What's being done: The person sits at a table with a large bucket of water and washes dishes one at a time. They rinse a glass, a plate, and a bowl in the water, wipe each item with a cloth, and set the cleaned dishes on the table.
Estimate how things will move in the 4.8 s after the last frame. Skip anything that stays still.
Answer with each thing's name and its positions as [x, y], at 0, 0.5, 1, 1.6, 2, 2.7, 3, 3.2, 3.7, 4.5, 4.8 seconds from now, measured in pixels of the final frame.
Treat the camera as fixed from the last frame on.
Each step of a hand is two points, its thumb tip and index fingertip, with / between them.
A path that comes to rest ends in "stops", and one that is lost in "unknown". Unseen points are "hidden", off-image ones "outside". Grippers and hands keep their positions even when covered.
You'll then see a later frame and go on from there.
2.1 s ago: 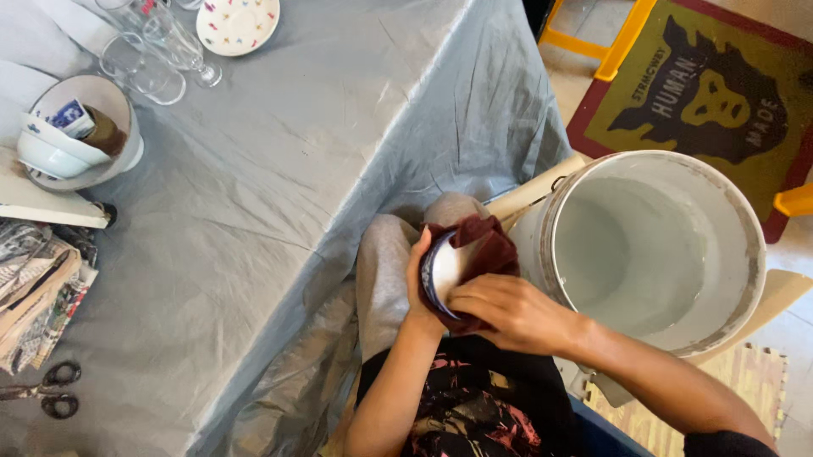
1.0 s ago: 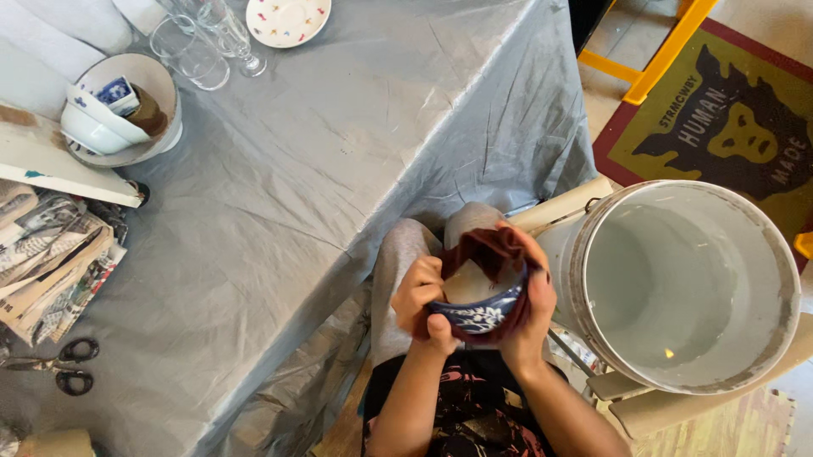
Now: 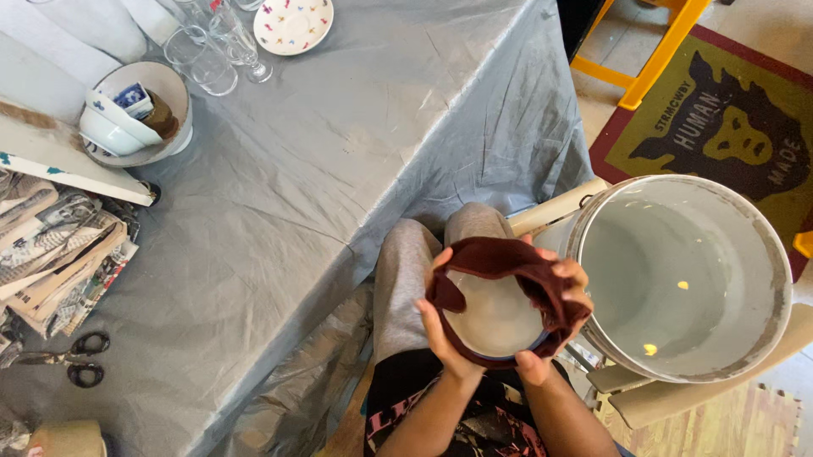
blue and white bowl: [497, 308] [491, 297] [477, 279] [497, 266] [492, 270] [500, 264] [499, 281] [505, 258] [501, 280] [498, 263] [502, 282]
maroon cloth: [511, 267] [519, 275] [510, 271] [506, 280] [508, 278] [503, 284] [520, 253] [515, 276] [545, 260] [500, 285] [529, 253]
left hand: [410, 307]/[444, 249] [471, 319]/[447, 270] [430, 253]/[446, 230] [449, 253]/[459, 225] [443, 265]/[456, 231] [470, 272]/[460, 233] [460, 243]/[483, 227] [467, 253]/[471, 226] [465, 259]/[480, 227] [461, 274]/[456, 229] [424, 247]/[455, 250]
right hand: [517, 352]/[563, 292] [539, 375]/[541, 312] [535, 302]/[537, 258] [536, 270]/[538, 225] [547, 266]/[545, 254] [523, 279]/[551, 248] [556, 259]/[553, 262] [518, 274]/[549, 242] [622, 278]/[556, 277] [519, 294]/[548, 257] [570, 246]/[554, 247]

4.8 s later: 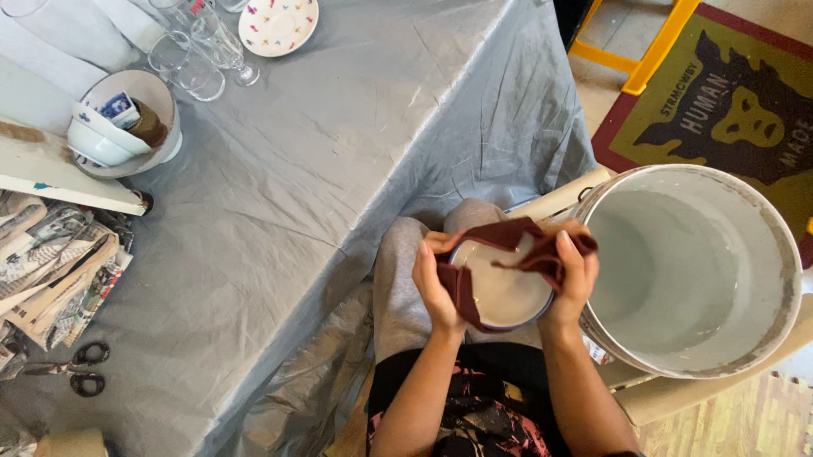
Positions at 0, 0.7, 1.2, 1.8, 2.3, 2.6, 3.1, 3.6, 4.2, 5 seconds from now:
blue and white bowl: [500, 279] [501, 276] [505, 270] [490, 257] [494, 268] [486, 272] [466, 259] [462, 246] [472, 256] [443, 264]
maroon cloth: [527, 249] [540, 250] [545, 249] [557, 226] [549, 226] [545, 231] [602, 198] [448, 253] [453, 269] [446, 280]
left hand: [420, 247]/[452, 249] [428, 251]/[459, 242] [472, 290]/[464, 239] [460, 253]/[465, 232] [467, 275]/[476, 242] [462, 267]/[467, 244] [446, 273]/[446, 250] [451, 271]/[443, 239] [446, 283]/[451, 252] [400, 264]/[449, 239]
right hand: [569, 240]/[554, 241] [576, 266]/[565, 249] [551, 270]/[562, 240] [625, 173]/[582, 198] [598, 157]/[565, 187] [586, 160]/[556, 193] [707, 127]/[635, 174] [471, 277]/[451, 256] [491, 304]/[468, 268] [477, 326]/[461, 289]

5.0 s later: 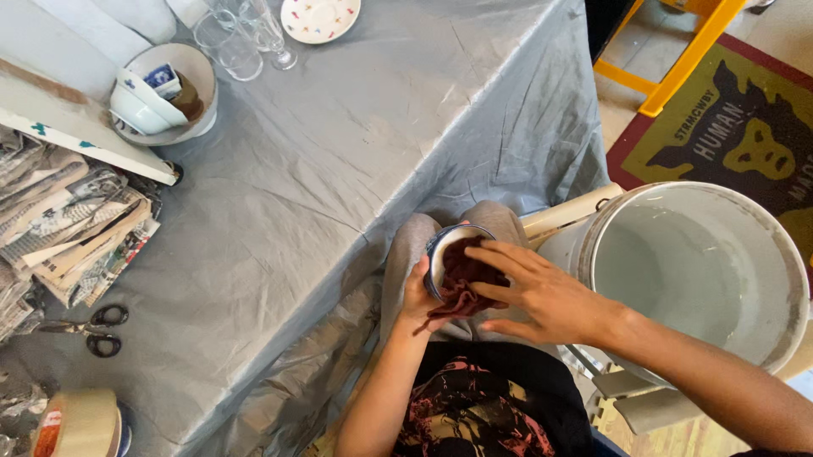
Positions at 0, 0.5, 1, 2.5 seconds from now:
blue and white bowl: [460, 263] [464, 257] [460, 258] [428, 273]
maroon cloth: [465, 277] [459, 266] [447, 263] [519, 260]
left hand: [419, 259]/[468, 239] [432, 250]/[461, 225] [419, 246]/[464, 229] [371, 271]/[431, 223]
right hand: [492, 324]/[479, 287] [473, 281]/[462, 257] [459, 277]/[451, 261] [517, 251]/[517, 258]

